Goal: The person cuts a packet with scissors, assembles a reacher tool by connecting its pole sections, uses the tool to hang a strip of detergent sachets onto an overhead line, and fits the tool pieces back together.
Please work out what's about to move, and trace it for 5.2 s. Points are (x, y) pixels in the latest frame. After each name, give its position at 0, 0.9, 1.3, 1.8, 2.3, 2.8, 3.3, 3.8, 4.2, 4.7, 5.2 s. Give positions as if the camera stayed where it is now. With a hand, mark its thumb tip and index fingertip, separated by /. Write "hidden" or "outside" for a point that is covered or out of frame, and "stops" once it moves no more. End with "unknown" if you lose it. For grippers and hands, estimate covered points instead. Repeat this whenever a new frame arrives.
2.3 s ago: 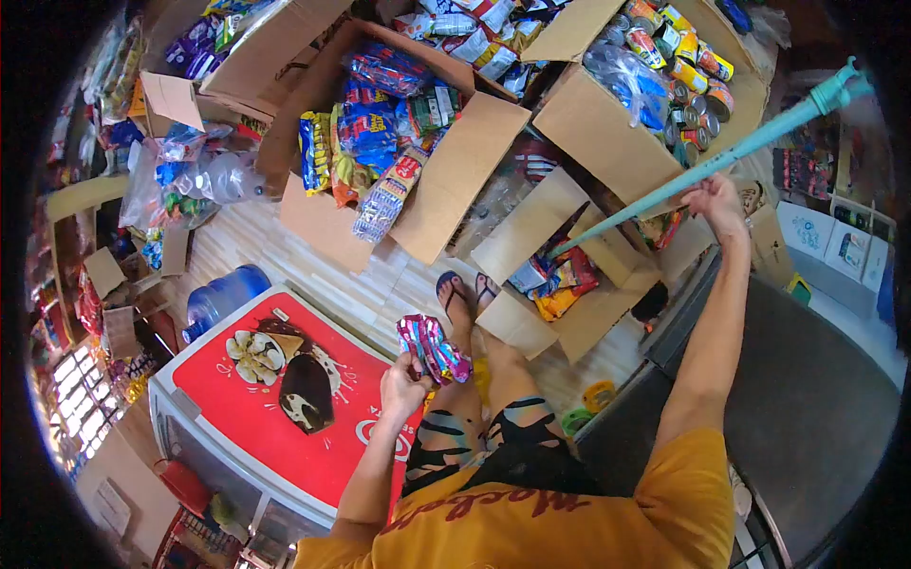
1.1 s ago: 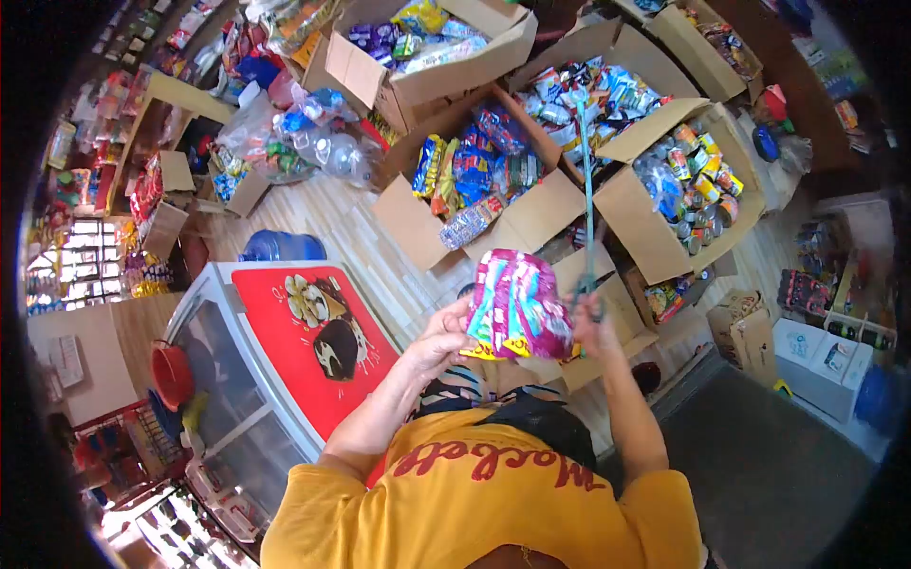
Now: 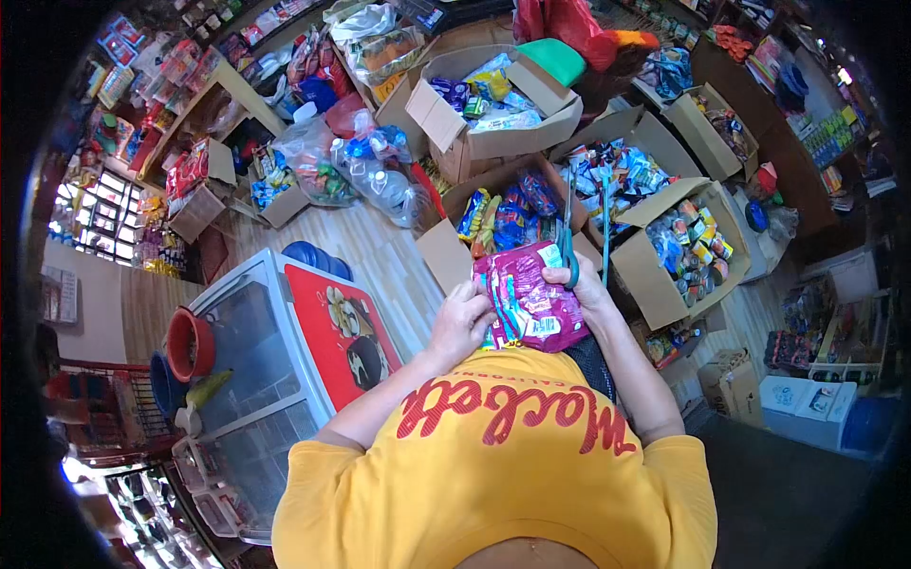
purple snack packet: (530, 297) (507, 299) (502, 304) (501, 305) (513, 335) (501, 383) (511, 376) (545, 314) (559, 279) (432, 320) (358, 360)
teal-handled scissors: (567, 245) (553, 326) (539, 333) (526, 328) (626, 292) (699, 275) hidden hidden hidden hidden hidden
left hand: (496, 315)/(485, 311) (481, 305)/(477, 304) (488, 346)/(478, 320) (491, 347)/(479, 330) (493, 370)/(493, 359) (482, 417)/(490, 407) (487, 405)/(498, 398) (527, 326)/(520, 291) (530, 325)/(540, 215) (437, 351)/(402, 304) (379, 376)/(341, 348)
right hand: (546, 273)/(543, 257) (571, 342)/(566, 359) (550, 350)/(574, 363) (532, 341)/(556, 356) (625, 313)/(625, 317) (693, 284)/(692, 286) (631, 299)/(631, 298) (564, 298)/(532, 286) (555, 265)/(532, 255) (445, 288)/(443, 287) (392, 337)/(381, 335)

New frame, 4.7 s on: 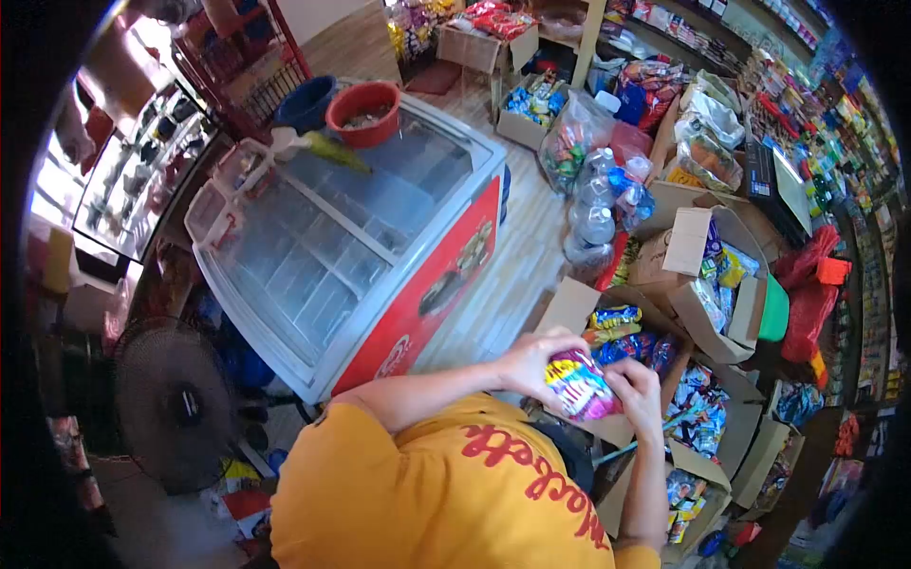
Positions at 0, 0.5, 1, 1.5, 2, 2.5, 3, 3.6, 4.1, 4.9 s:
purple snack packet: (579, 384) (510, 338) (523, 337) (470, 367) (447, 370) (450, 368) (467, 359) (469, 356) (493, 352) (508, 361)
teal pole section with forked hook: (658, 438) (658, 438) (658, 438) (658, 438) (675, 424) (729, 470) (714, 563) outside (627, 511) (624, 466)
plain teal pole section: (609, 457) (609, 457) (609, 457) (609, 457) (575, 465) (615, 474) (743, 420) (732, 453) (702, 433) (658, 428)
left hand: (559, 405)/(584, 354) (501, 362)/(501, 308) (505, 346)/(511, 305) (475, 367)/(463, 346) (460, 370)/(452, 350) (463, 369)/(458, 345) (471, 362)/(470, 338) (471, 363)/(476, 338) (493, 359)/(498, 334) (507, 367)/(517, 344)
right hand: (609, 379)/(606, 374) (559, 367)/(557, 357) (554, 389)/(555, 379) (622, 431)/(622, 432) (615, 457)/(618, 454) (658, 479)/(664, 479) (737, 476)/(745, 467) (731, 497)/(737, 491) (678, 484)/(668, 480) (591, 485)/(587, 487)

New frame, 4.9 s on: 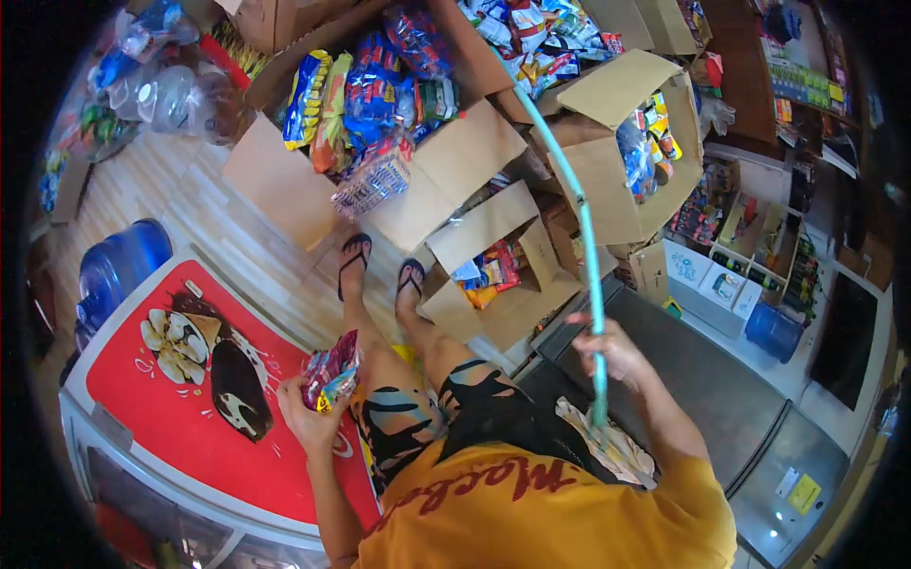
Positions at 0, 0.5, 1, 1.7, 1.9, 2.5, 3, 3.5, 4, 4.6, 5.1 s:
purple snack packet: (330, 373) (333, 369) (333, 370) (454, 181) (453, 178) (451, 196) stops
teal pole section with forked hook: (598, 324) (783, 296) (722, 288) (786, 363) (742, 319) (695, 386) (658, 412) (632, 434) (628, 459) (666, 360) (675, 415)
plain teal pole section: (545, 131) (792, 161) (733, 183) (752, 85) (629, 148) outside hidden hidden hidden hidden hidden
left hand: (342, 399)/(306, 382) (342, 396)/(308, 373) (340, 399)/(305, 378) (457, 183)/(425, 170) (445, 183)/(417, 166) (710, 568)/(766, 538) unknown
right hand: (580, 346)/(572, 321) (794, 269)/(796, 274) (732, 255)/(730, 267) (794, 347)/(801, 332) (713, 344)/(720, 324) (715, 484)/(720, 446) (697, 551)/(709, 535) (685, 536)/(677, 517) (705, 541)/(697, 531) (712, 508)/(717, 489) (709, 563)/(728, 540)

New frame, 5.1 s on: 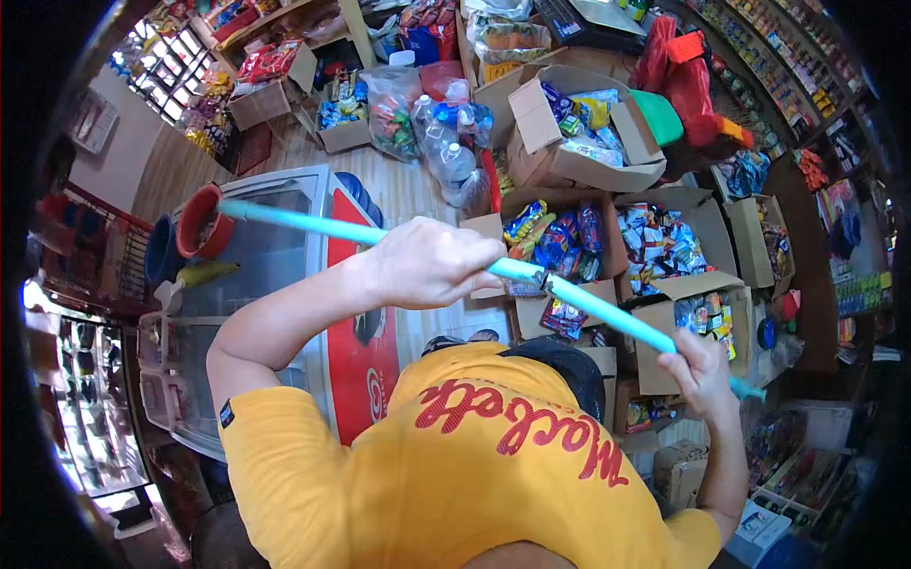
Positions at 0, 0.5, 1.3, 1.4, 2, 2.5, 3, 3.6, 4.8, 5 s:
teal pole section with forked hook: (641, 330) (695, 292) (644, 315) (661, 315) (631, 249) (648, 295) (658, 283) (702, 314) (765, 299) (792, 238)
plain teal pole section: (384, 239) (405, 325) (475, 312) (473, 297) (495, 324) (525, 356) (511, 325) (537, 294) (597, 307) (608, 316)
left hand: (494, 285)/(484, 260) (463, 288)/(486, 297) (497, 326)/(510, 296) (493, 320)/(493, 298) (542, 335)/(552, 303) (557, 365)/(571, 337) (564, 343)/(573, 318) (560, 300)/(569, 280) (626, 305)/(629, 292) (643, 308)/(645, 290)
right hand: (658, 359)/(673, 355) (704, 317)/(712, 302) (659, 328)/(663, 303) (657, 321)/(655, 303) (682, 271)/(732, 240) (693, 249)/(712, 230) (697, 249)/(700, 224) (821, 330)/(817, 311) (819, 299)/(812, 276) (823, 245)/(807, 198)

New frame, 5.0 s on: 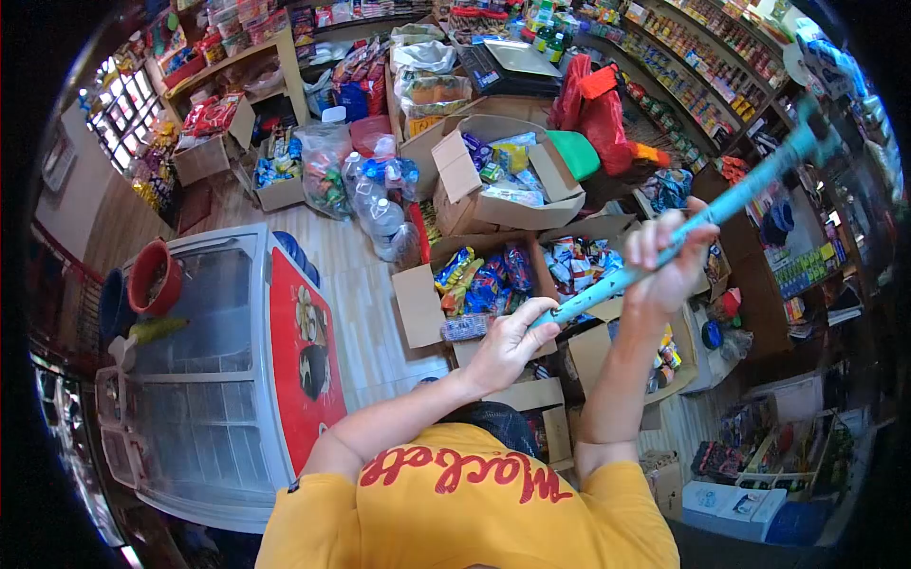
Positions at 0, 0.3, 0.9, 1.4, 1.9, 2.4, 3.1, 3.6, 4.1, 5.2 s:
teal pole section with forked hook: (683, 235) (620, 174) (617, 187) (575, 162) (547, 153) (547, 169) (510, 153) (539, 158) (525, 179) (643, 325)
plain teal pole section: (524, 337) (497, 340) (478, 338) (463, 342) (444, 371) (442, 369) (455, 372) (458, 360) (344, 241) (370, 295)
left hand: (555, 325)/(556, 310) (531, 313)/(529, 302) (512, 306)/(503, 298) (501, 303)/(495, 277) (499, 306)/(495, 287) (491, 299)/(487, 280) (506, 303)/(504, 288) (506, 304)/(511, 290) (332, 186)/(337, 184) (357, 276)/(356, 274)
right hand: (715, 232)/(695, 196) (610, 179)/(600, 170) (605, 183)/(597, 180) (546, 164)/(552, 171) (515, 166)/(521, 163) (519, 170)/(528, 171) (478, 185)/(491, 177) (520, 194)/(517, 184) (521, 218)/(523, 219) (645, 374)/(656, 364)

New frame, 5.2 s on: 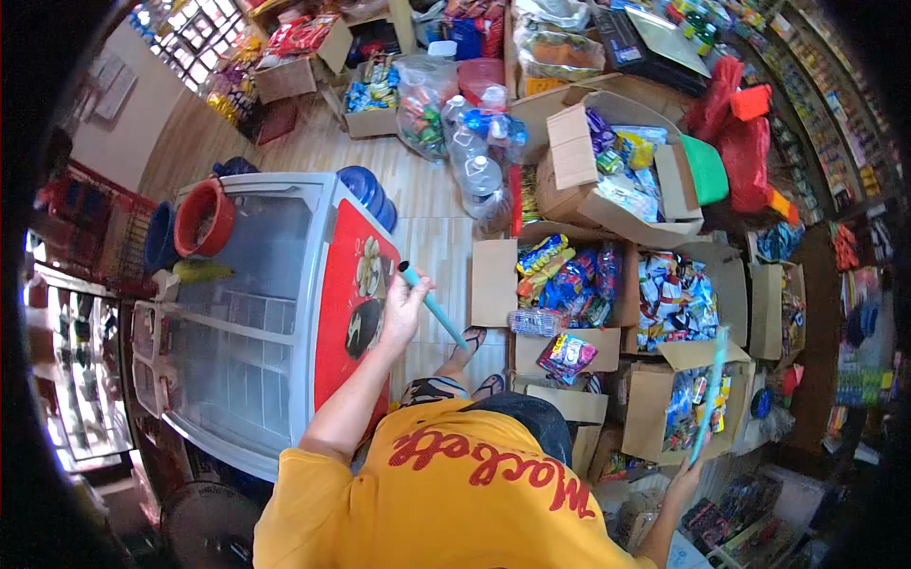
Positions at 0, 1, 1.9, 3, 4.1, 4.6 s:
teal pole section with forked hook: (707, 410) (634, 512) (612, 402) (656, 187) (567, 80) (562, 78)
plain teal pole section: (434, 306) (414, 337) (446, 283) (460, 382) (455, 363) (453, 362)
left hand: (424, 280)/(423, 276) (428, 339)/(422, 331) (464, 289)/(456, 266) (489, 327)/(504, 324) (502, 291)/(501, 286) (511, 274)/(514, 250)
right hand: (684, 461)/(699, 454) (629, 509)/(628, 511) (621, 391)/(618, 387) (575, 236)/(579, 202) (495, 183)/(514, 176) (495, 180)/(515, 172)

